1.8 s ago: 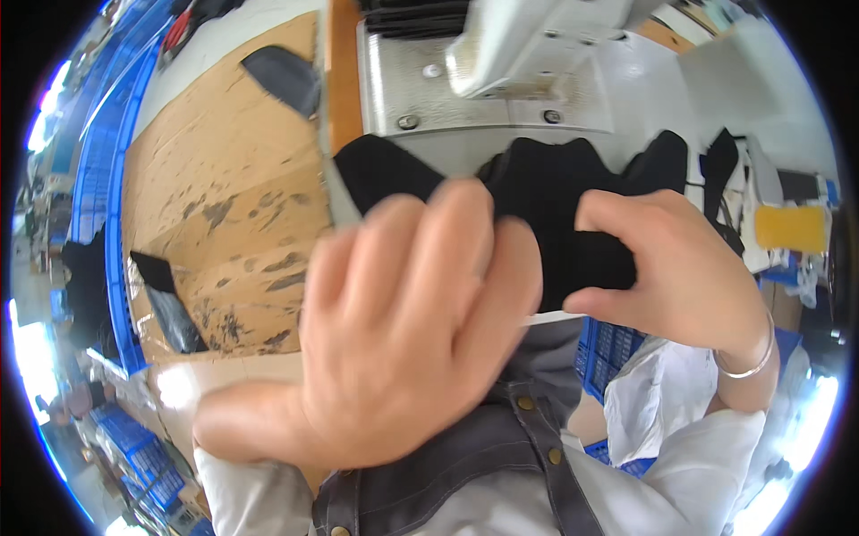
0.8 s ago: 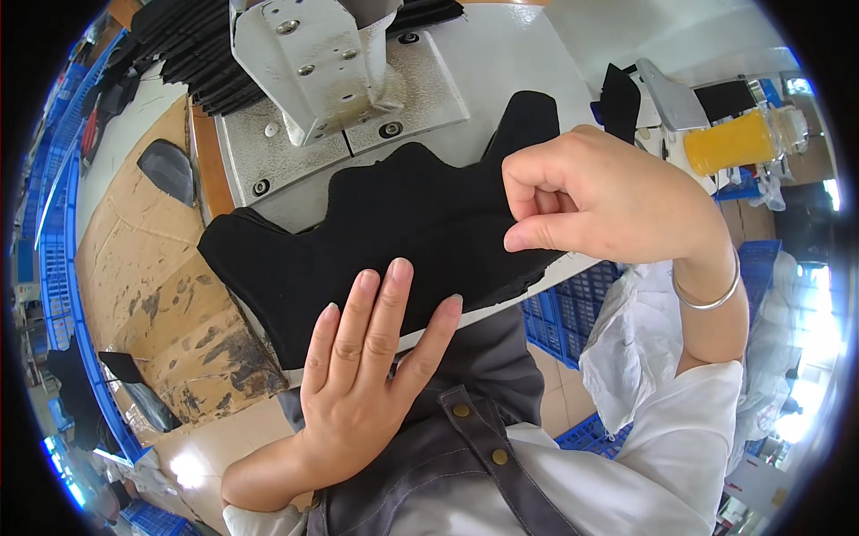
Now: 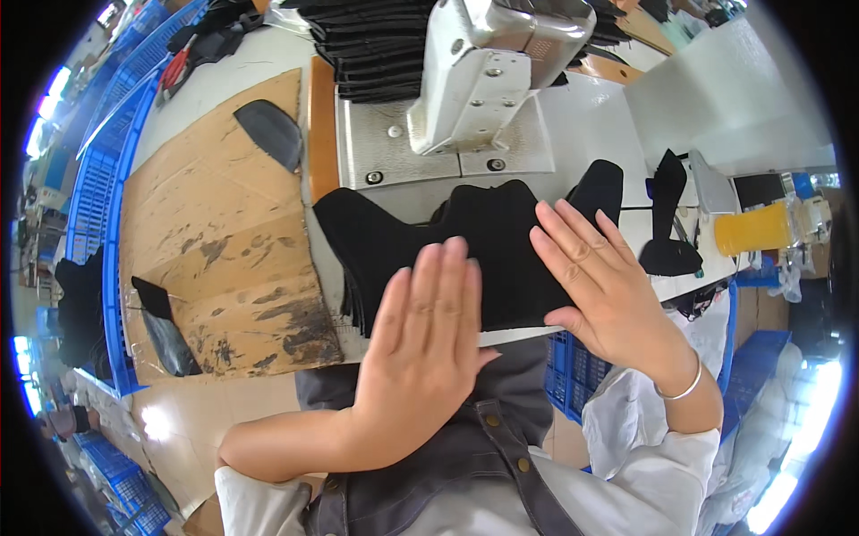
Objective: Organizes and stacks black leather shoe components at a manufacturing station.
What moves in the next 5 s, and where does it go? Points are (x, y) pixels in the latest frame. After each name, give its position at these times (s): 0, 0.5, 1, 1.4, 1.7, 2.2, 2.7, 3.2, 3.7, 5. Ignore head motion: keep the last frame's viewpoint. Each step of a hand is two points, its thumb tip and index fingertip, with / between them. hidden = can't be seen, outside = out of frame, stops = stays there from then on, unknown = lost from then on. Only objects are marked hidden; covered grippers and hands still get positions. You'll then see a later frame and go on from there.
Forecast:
black winged shoe panel: (476, 241) (492, 249) outside outside outside outside stops
black crescent patch: (165, 332) (165, 332) (165, 332) (165, 332) (165, 332) (165, 332) (172, 332) (179, 328) (179, 339) (270, 335)
left hand: (476, 352)/(458, 272) (421, 308)/(425, 240) outside unknown
right hand: (547, 323)/(534, 232) (554, 296)/(567, 245) (534, 300)/(523, 253) (515, 319)/(496, 280) (512, 321)/(492, 281) (521, 341)/(500, 312) (281, 292)/(244, 280) (175, 286)/(155, 285) (178, 311)/(175, 310) (300, 249)/(305, 253)

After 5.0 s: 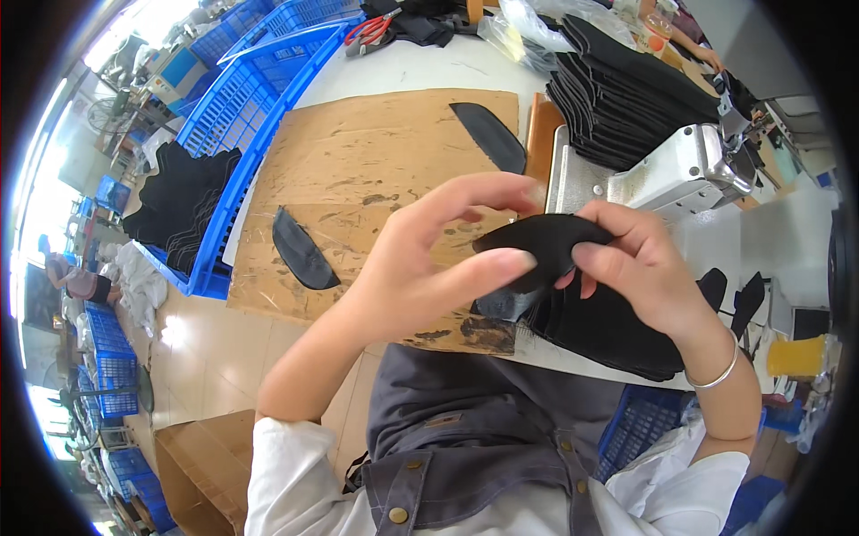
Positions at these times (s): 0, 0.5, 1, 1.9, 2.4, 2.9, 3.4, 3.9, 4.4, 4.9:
black crescent patch: (502, 303) (573, 328) (656, 318) (639, 334) (637, 339) (637, 337) (633, 340) (652, 338) (652, 345) (635, 346)
black crescent patch: (540, 244) (402, 197) (429, 248) stops
left hand: (510, 261)/(517, 211) (394, 152)/(391, 151) (438, 298)/(423, 196) (611, 335)/(597, 318) (608, 344)/(581, 328) (605, 344)/(584, 326) (600, 334)/(583, 319) (597, 379)/(639, 346) (577, 386)/(629, 361) (584, 377)/(631, 314)
right hand: (576, 249)/(559, 252) (612, 357)/(599, 317) (701, 361)/(716, 334) (662, 354)/(666, 326) (656, 355)/(666, 329) (653, 357)/(667, 333) (648, 367)/(669, 326) (673, 352)/(693, 342) (680, 354)/(691, 357) (652, 377)/(666, 319)

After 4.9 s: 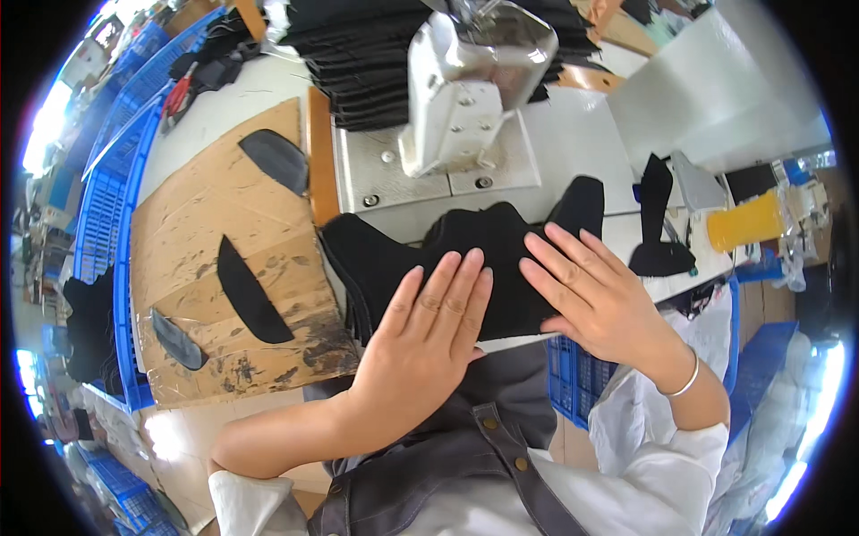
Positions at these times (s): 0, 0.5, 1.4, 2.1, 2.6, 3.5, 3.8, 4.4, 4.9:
black winged shoe panel: (483, 244) (509, 253) (348, 7) stops
black crescent patch: (507, 306) (522, 283) hidden hidden hidden hidden hidden hidden hidden
black crescent patch: (250, 295) (250, 295) (250, 295) (239, 279) (243, 269) (421, 364) (486, 306) (499, 302) (497, 303)
left hand: (464, 357)/(478, 277) (444, 312)/(471, 258) (249, 134)/(245, 126) (248, 330)/(249, 320) (242, 293)/(211, 278) (327, 374)/(407, 334) (452, 325)/(441, 293) (471, 318)/(444, 280) (472, 320)/(445, 279)
right hand: (551, 328)/(531, 263) (568, 280)/(560, 242) (530, 314)/(505, 294) (489, 334)/(455, 316) (362, 368)/(333, 345) (450, 332)/(427, 293) (522, 308)/(509, 264) (524, 313)/(513, 261) (522, 320)/(508, 265)

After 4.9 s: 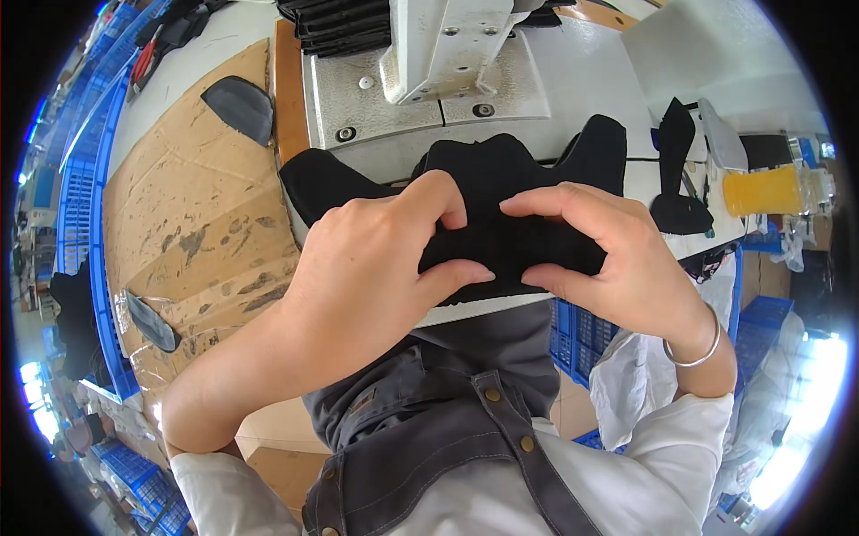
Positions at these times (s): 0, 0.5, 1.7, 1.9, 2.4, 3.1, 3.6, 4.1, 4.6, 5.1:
black winged shoe panel: (481, 190) (481, 190) (481, 190) (481, 190) (481, 190) (481, 190) hidden outside outside hidden
black crescent patch: (503, 255) (494, 259) (526, 252) (526, 249) (474, 267) hidden hidden hidden hidden hidden
black crescent patch: (150, 323) (150, 323) (150, 323) (150, 323) (155, 320) (161, 316) (128, 279) (360, 279) (389, 238) (498, 275)
left hand: (472, 275)/(439, 225) (441, 267)/(391, 259) (449, 335)/(503, 282) (448, 333)/(502, 279) (180, 292)/(150, 272) (145, 299)/(132, 282) (109, 267)/(123, 204) (349, 232)/(405, 142) (341, 271)/(369, 172) (412, 357)/(253, 129)
right hand: (533, 276)/(518, 208) (527, 280)/(508, 181) (570, 250)/(564, 209) (573, 250)/(570, 208) (526, 298)/(497, 226) (552, 240)/(501, 185) unknown

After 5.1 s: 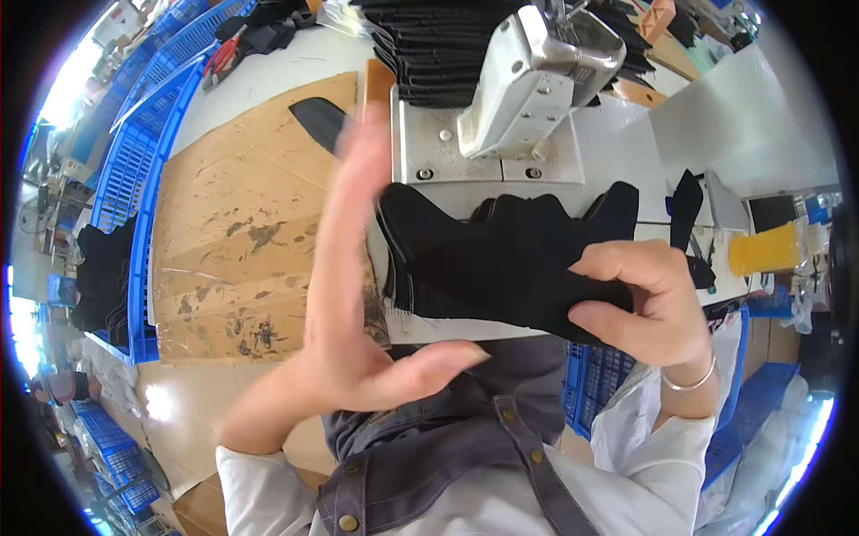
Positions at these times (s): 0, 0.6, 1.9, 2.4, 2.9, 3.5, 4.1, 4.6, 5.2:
stack of black shoe panels: (499, 255) (499, 255) (499, 255) (499, 255) (499, 255) (499, 255) (499, 255) (499, 255) (486, 268)
black winged shoe panel: (510, 241) (510, 241) (510, 241) (510, 241) (510, 241) (510, 241) (510, 241) (442, 214) (437, 47)
black crescent patch: (537, 295) (536, 285) (527, 293) (554, 283) (554, 294) (551, 293) (551, 293) (444, 294) hidden
left hand: (480, 336)/(410, 158) (519, 301)/(458, 284) (484, 294)/(450, 281) (501, 355)/(535, 286) (495, 344)/(540, 304) (510, 347)/(544, 288) (525, 329)/(544, 255) (322, 272)/(343, 159) outside
right hand: (566, 318)/(561, 283) (556, 299)/(562, 268) (558, 307)/(565, 267) (570, 293)/(593, 268) (591, 285)/(612, 280) (590, 294)/(612, 253) (580, 297)/(566, 243) (557, 334)/(534, 294) (507, 318)/(473, 204)

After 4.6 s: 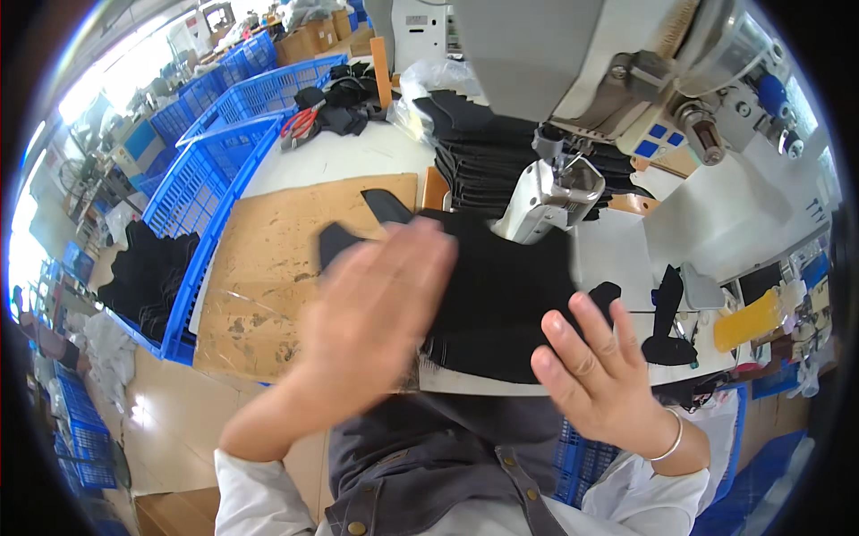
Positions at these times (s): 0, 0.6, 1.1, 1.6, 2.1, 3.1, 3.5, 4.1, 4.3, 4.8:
stack of black shoe panels: (601, 300) (505, 339) (546, 359) (542, 381) (544, 367) (531, 347) stops
black winged shoe panel: (483, 288) (492, 177) (493, 116) (493, 116) (493, 116) hidden hidden hidden hidden hidden
black crescent patch: (387, 205) (387, 205) (387, 205) (387, 205) (405, 226) (544, 380) (547, 376) (544, 376) (544, 376) (532, 376)
left hand: (405, 310)/(437, 245) (488, 105)/(481, 89) (447, 289)/(439, 243) (418, 279)/(418, 263) (403, 230)/(402, 213) (511, 335)/(514, 358) (526, 387)/(494, 372) (524, 390)/(491, 370) (523, 390)/(493, 370) (504, 378)/(480, 364)
right hand: (550, 375)/(534, 336) (515, 384)/(500, 291) (550, 405)/(562, 307) (563, 403)/(587, 360) (573, 374)/(564, 333) (563, 387)/(556, 367) (564, 388)/(560, 361) (562, 392)/(555, 361) (564, 392)/(555, 361) (558, 398)/(562, 359)

